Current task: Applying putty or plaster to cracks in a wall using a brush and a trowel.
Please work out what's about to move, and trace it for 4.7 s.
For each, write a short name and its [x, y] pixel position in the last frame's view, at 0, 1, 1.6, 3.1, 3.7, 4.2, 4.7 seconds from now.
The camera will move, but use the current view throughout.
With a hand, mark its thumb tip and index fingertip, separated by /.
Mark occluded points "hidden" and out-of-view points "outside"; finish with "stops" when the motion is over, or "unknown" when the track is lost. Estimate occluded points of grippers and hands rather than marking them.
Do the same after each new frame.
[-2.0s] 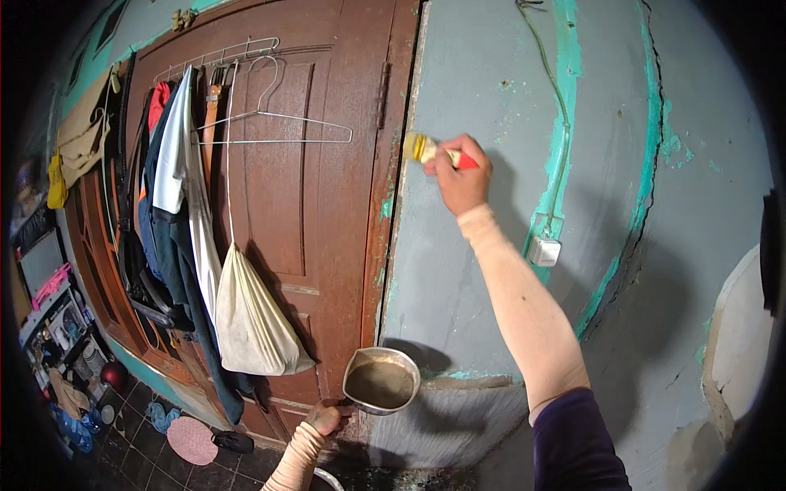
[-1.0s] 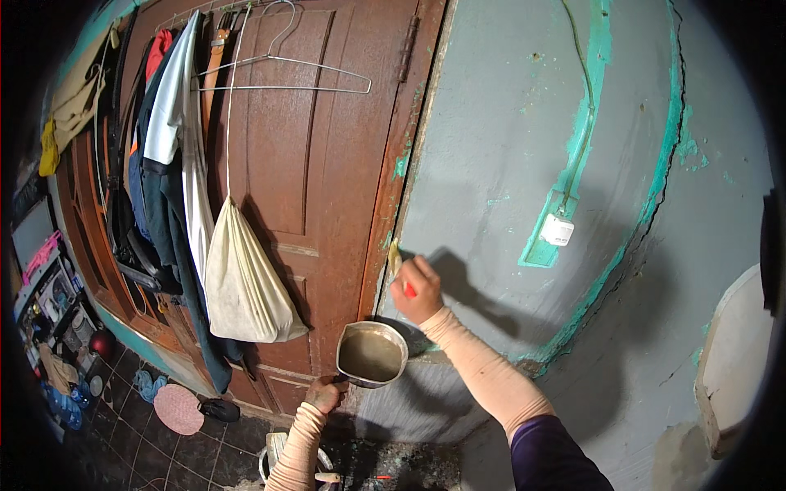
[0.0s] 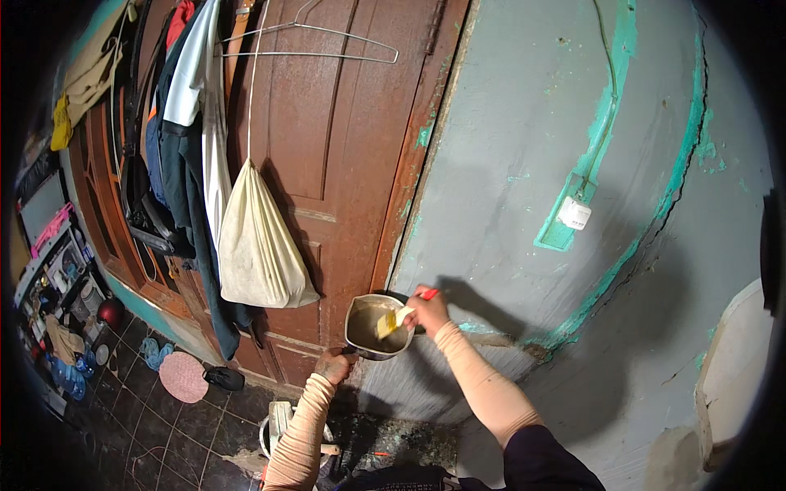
paintbrush with red-tipped handle: [403, 314] [393, 303] [384, 332] [386, 333] [393, 341] [396, 377] [432, 341]
metal saucepan with black handle: [378, 327] [360, 355] [350, 369] [353, 378] [354, 377] [375, 376] [383, 385]
left hand: [356, 356]/[355, 359] [341, 388]/[338, 378] [330, 401]/[327, 399] [335, 413]/[333, 411] [337, 409]/[334, 410] [358, 406]/[353, 408] [366, 415]/[363, 414]
right hand: [410, 301]/[412, 302] [393, 317]/[397, 318] [383, 342]/[385, 342] [388, 345]/[389, 343] [393, 352]/[395, 351] [400, 378]/[401, 377] [436, 351]/[439, 351]

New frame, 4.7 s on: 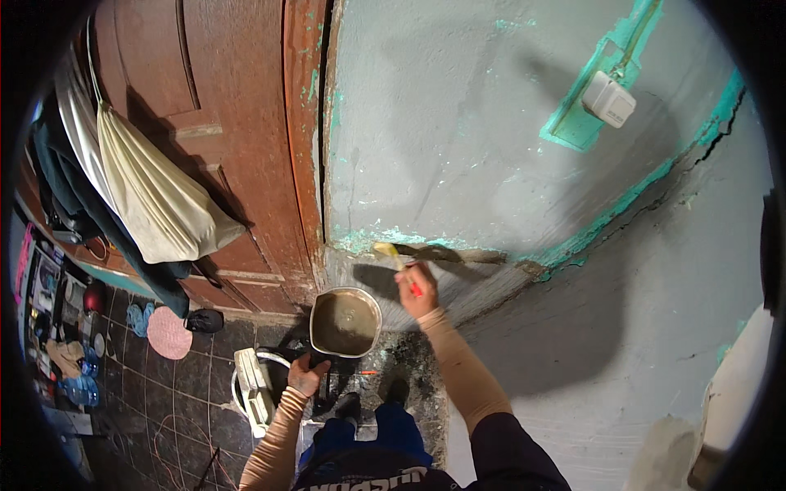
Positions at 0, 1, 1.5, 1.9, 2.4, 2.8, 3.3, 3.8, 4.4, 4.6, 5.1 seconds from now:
paintbrush with red-tipped handle: [399, 264] [425, 316] [456, 274] [493, 279] [517, 275] [458, 324] [498, 270] [517, 277] [503, 280] [516, 280] [508, 314]
metal saucepan with black handle: [345, 323] [393, 318] [414, 324] [402, 332] [417, 332] [429, 323] [425, 331] [429, 332] [438, 330] [435, 330] [443, 329]
left hand: [329, 365]/[326, 361] [382, 360]/[376, 363] [404, 365]/[398, 368] [394, 376]/[388, 377] [405, 375]/[399, 379] [416, 365]/[409, 367] [410, 374]/[406, 375] [415, 374]/[410, 377] [424, 372]/[420, 377] [422, 374]/[415, 378] [428, 369]/[422, 373]
right hand: [405, 276]/[408, 277] [432, 322]/[433, 321] [458, 280]/[462, 280] [494, 289]/[494, 288] [517, 291]/[518, 290] [457, 323]/[461, 322] [501, 280]/[504, 278] [518, 288]/[520, 287] [510, 291]/[512, 290] [515, 292]/[517, 291] [511, 320]/[515, 321]

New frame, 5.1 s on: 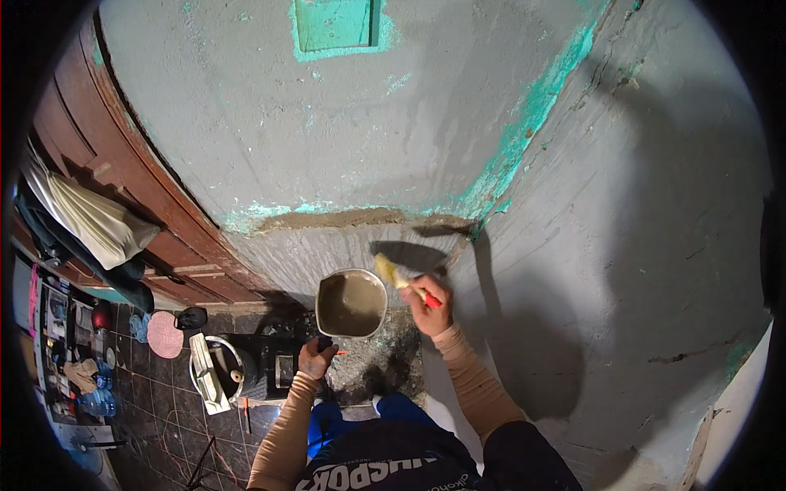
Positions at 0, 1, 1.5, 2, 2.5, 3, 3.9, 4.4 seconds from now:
paintbrush with red-tipped handle: [404, 284] [415, 239] [416, 238] [399, 299] [462, 237] [439, 245] [433, 252] [414, 289]
metal saucepan with black handle: [351, 303] [357, 304] [359, 303] [372, 298] [376, 305] [359, 307] [352, 282] [383, 280]
left hand: [334, 347]/[330, 351] [341, 349]/[337, 353] [343, 346]/[340, 348] [357, 341]/[353, 346] [358, 348]/[353, 351] [340, 348]/[337, 353] [321, 316]/[315, 318] [354, 315]/[346, 318]
right hand: [409, 290]/[414, 291] [420, 251]/[423, 248] [420, 250]/[422, 247] [401, 303]/[402, 302] [462, 247]/[465, 246] [437, 263]/[439, 259] [431, 260]/[435, 264] [406, 288]/[413, 290]

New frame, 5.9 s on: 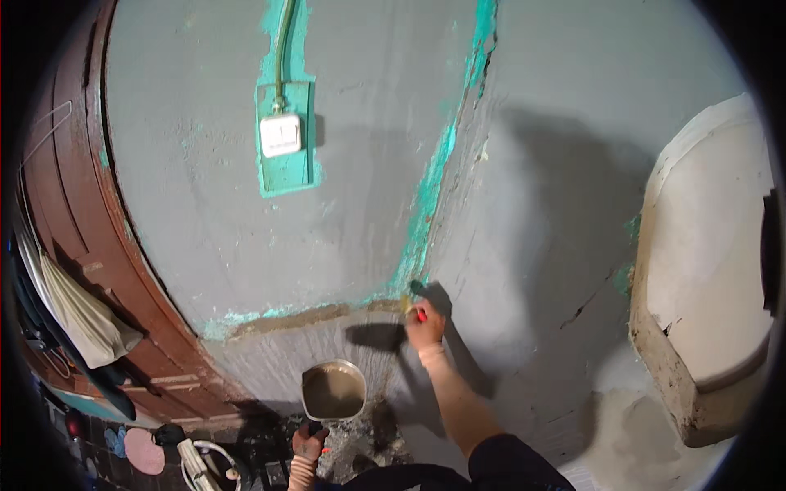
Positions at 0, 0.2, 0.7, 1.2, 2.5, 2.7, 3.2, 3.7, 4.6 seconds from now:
paintbrush with red-tipped handle: [413, 308] [364, 371] [451, 225] [479, 89] [434, 42] outside outside [359, 202] outside
metal saucepan with black handle: [334, 392] [342, 387] [360, 363] [347, 362] [334, 348] [325, 343] [301, 343] [313, 344] hidden
left hand: [325, 431]/[321, 433] [336, 427]/[331, 431] [344, 400]/[341, 402] [336, 397]/[333, 402] [311, 379]/[313, 393] [305, 372]/[307, 385] [290, 385]/[293, 399] [297, 383]/[301, 399] unknown
right hand: [413, 318]/[414, 313] [374, 363]/[375, 363] [470, 218]/[469, 218] [477, 88]/[484, 89] [469, 46]/[468, 49] outside outside [378, 177]/[381, 183] outside

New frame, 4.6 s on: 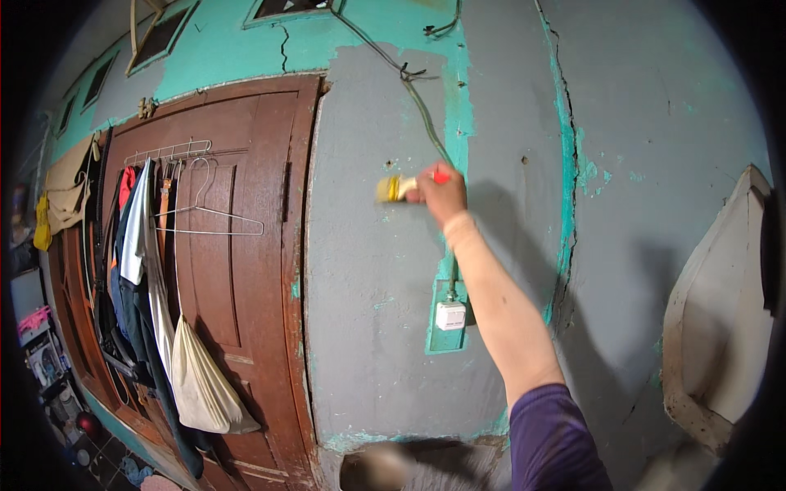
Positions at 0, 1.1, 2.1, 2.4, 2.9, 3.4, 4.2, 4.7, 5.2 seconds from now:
paintbrush with red-tipped handle: [407, 185] [397, 161] [398, 151] [402, 166] [370, 458] [368, 432] [330, 80] [323, 89] [301, 168]
metal saucepan with black handle: hidden [340, 469] [334, 469] [336, 468] [345, 479] [339, 454] [310, 434] [309, 431] [315, 459]
right hand: [417, 180]/[418, 183] [412, 153]/[411, 153] [412, 146]/[410, 142] [416, 164]/[418, 163] [381, 444]/[382, 445] [381, 412]/[382, 415] [343, 65]/[345, 68] [327, 70]/[335, 76] [303, 168]/[311, 168]

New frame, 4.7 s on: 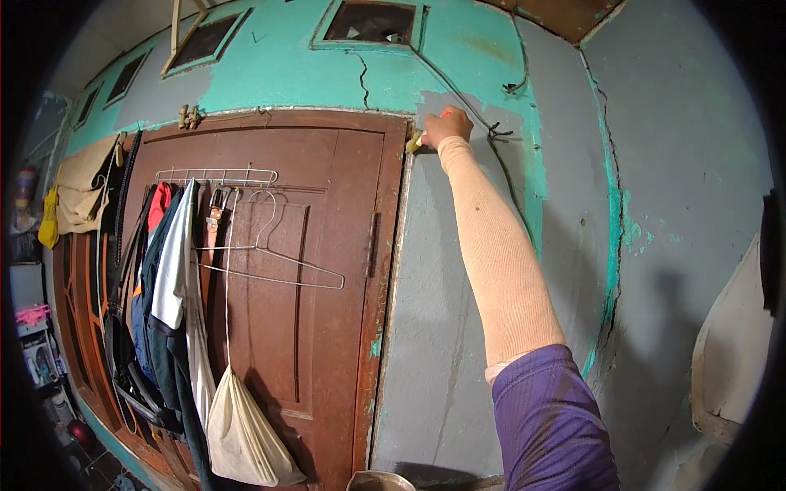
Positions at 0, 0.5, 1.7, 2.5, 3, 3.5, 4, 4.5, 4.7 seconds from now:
paintbrush with red-tipped handle: [422, 137] [409, 224] [413, 487] outside outside hidden hidden hidden hidden
metal saucepan with black handle: [381, 482] outside outside outside outside outside hidden hidden hidden
right hand: [429, 117]/[435, 125] [412, 223]/[421, 225] [425, 484]/[429, 486] outside outside unknown

